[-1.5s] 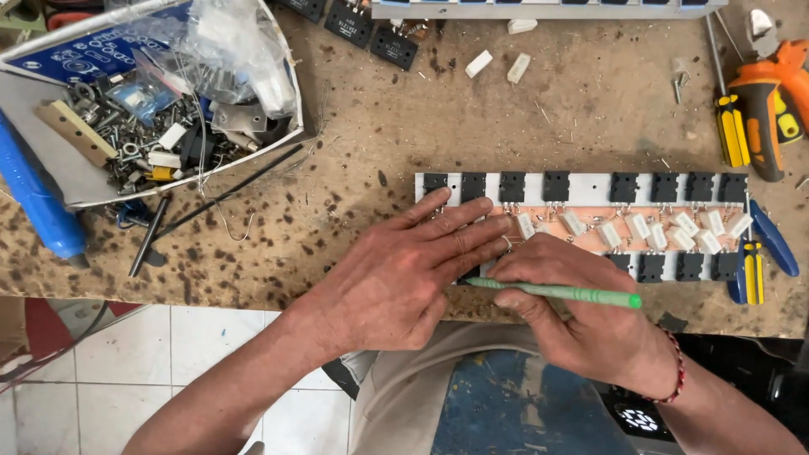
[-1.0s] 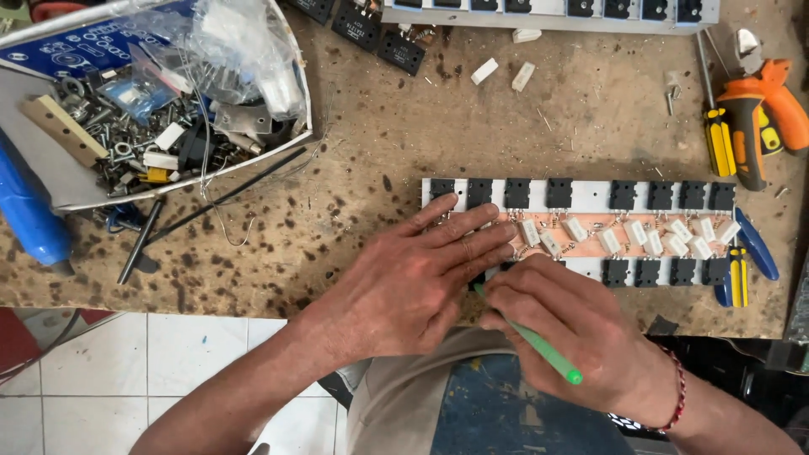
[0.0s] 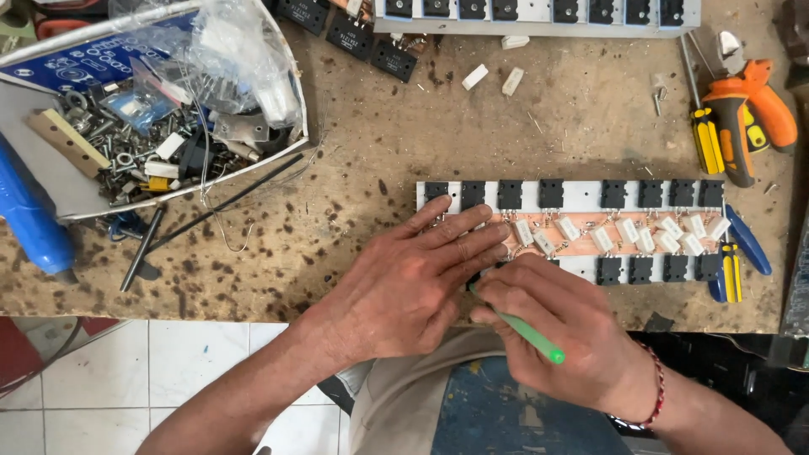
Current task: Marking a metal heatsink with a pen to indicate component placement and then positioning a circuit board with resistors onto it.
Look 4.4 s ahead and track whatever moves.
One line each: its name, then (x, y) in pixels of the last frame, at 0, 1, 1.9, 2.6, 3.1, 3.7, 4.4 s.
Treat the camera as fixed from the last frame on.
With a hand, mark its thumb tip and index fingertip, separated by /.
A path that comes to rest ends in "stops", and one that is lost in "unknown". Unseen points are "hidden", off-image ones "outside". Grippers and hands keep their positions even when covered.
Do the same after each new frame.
green pen: (518, 325) (576, 323) (572, 307) (646, 303) (632, 307) (629, 306) (808, 306)
left hand: (471, 297)/(501, 246) (467, 289)/(507, 241) (468, 289)/(506, 243) (470, 283)/(511, 241) (469, 280)/(511, 243) (468, 282)/(512, 242) (469, 289)/(512, 247)
right hand: (473, 311)/(483, 301) (524, 308)/(533, 298) (527, 299)/(533, 289) (590, 298)/(588, 279) (575, 295)/(578, 286) (579, 296)/(581, 285) (696, 279)/(699, 264)

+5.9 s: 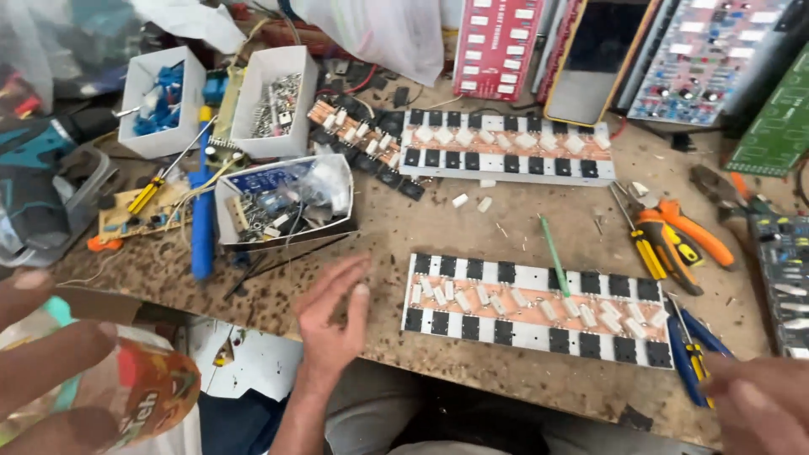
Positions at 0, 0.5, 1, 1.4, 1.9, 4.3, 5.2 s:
green pen: (555, 255) (555, 255) (555, 255) (555, 255) (555, 255) (555, 255) (702, 282)
left hand: (361, 282)/(370, 265) (351, 133)/(325, 101) (341, 166)/(327, 130) (342, 217)/(341, 192) (351, 264)/(355, 247) unknown

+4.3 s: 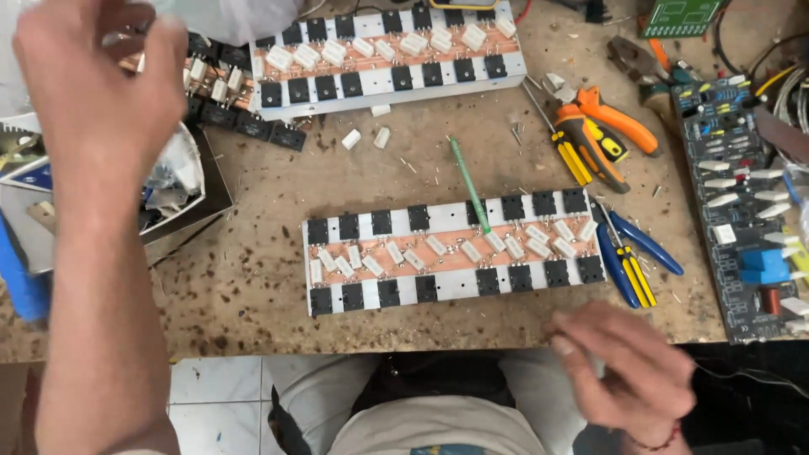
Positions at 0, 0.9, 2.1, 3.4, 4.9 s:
green pen: (469, 185) (642, 179) (627, 216) (537, 88) (549, 134)
copper circuit board with white resistors and black transistors: (453, 250) (453, 250) (442, 233) (363, 118) (372, 59)
right hand: (555, 336)/(556, 328) (650, 198)/(629, 181) (605, 210)/(618, 186) (531, 89)/(539, 69) (533, 143)/(541, 134)

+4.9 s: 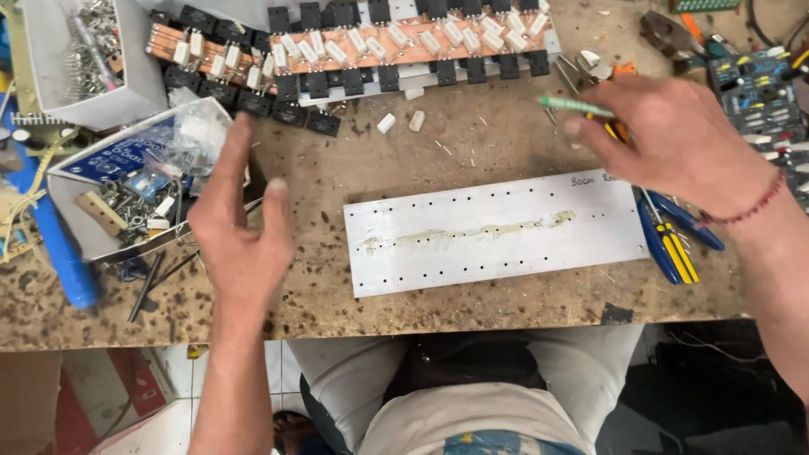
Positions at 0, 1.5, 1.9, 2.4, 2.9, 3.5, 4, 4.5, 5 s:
green pen: (592, 110) (515, 154) stops
drilled aluminium heatsink marked 30cm: (496, 233) (496, 233) (496, 233) (513, 232) (495, 237) (497, 229) (503, 224) (517, 221) (517, 225)
right hand: (575, 119)/(582, 111) (550, 208)/(529, 208) (700, 283)/(707, 269) (676, 246)/(719, 216) (694, 249)/(707, 237) (662, 270)/(644, 264) stops

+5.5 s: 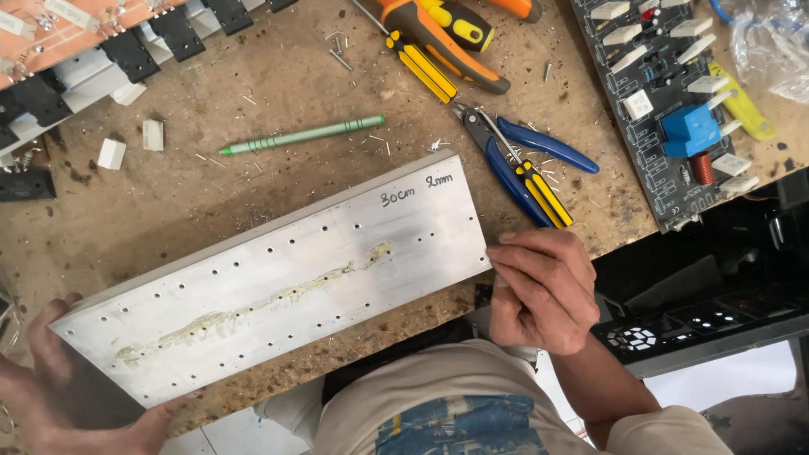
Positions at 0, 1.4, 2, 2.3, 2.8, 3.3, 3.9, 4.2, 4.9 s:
drilled aluminium heatsink marked 30cm: (291, 288) (293, 263) (282, 268) (280, 274) (282, 290) (273, 303) (274, 312) (275, 306) (284, 301)
left hand: (185, 377)/(48, 327) (175, 374)/(10, 285) (165, 385)/outside (171, 387)/outside (194, 389)/outside (195, 394)/outside (193, 393)/outside (191, 396)/outside (191, 390)/outside

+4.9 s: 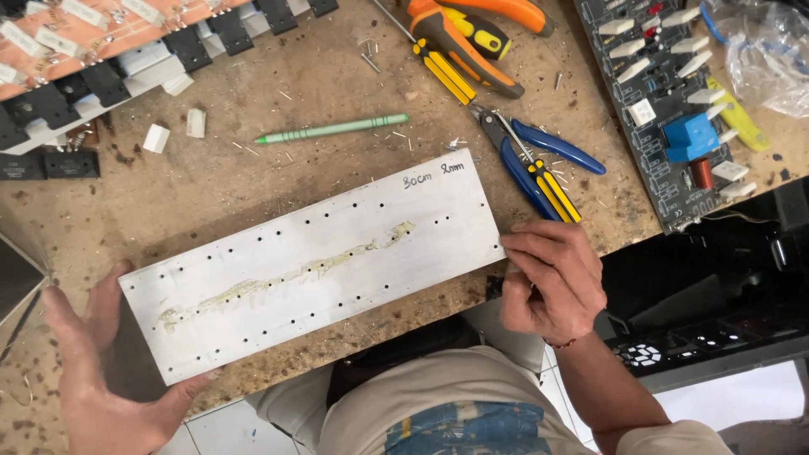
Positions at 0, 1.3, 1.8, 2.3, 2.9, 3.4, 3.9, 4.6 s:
green pen: (332, 129) (332, 129) (332, 129) (332, 129) (332, 129) (347, 130) (418, 77) (629, 258)
left hand: (208, 367)/(44, 283) (206, 368)/(120, 272) (212, 364)/(140, 266) (217, 364)/(58, 279) (208, 378)/(46, 286) (225, 382)/(44, 302) (211, 391)/(37, 305) (204, 376)/(141, 270)

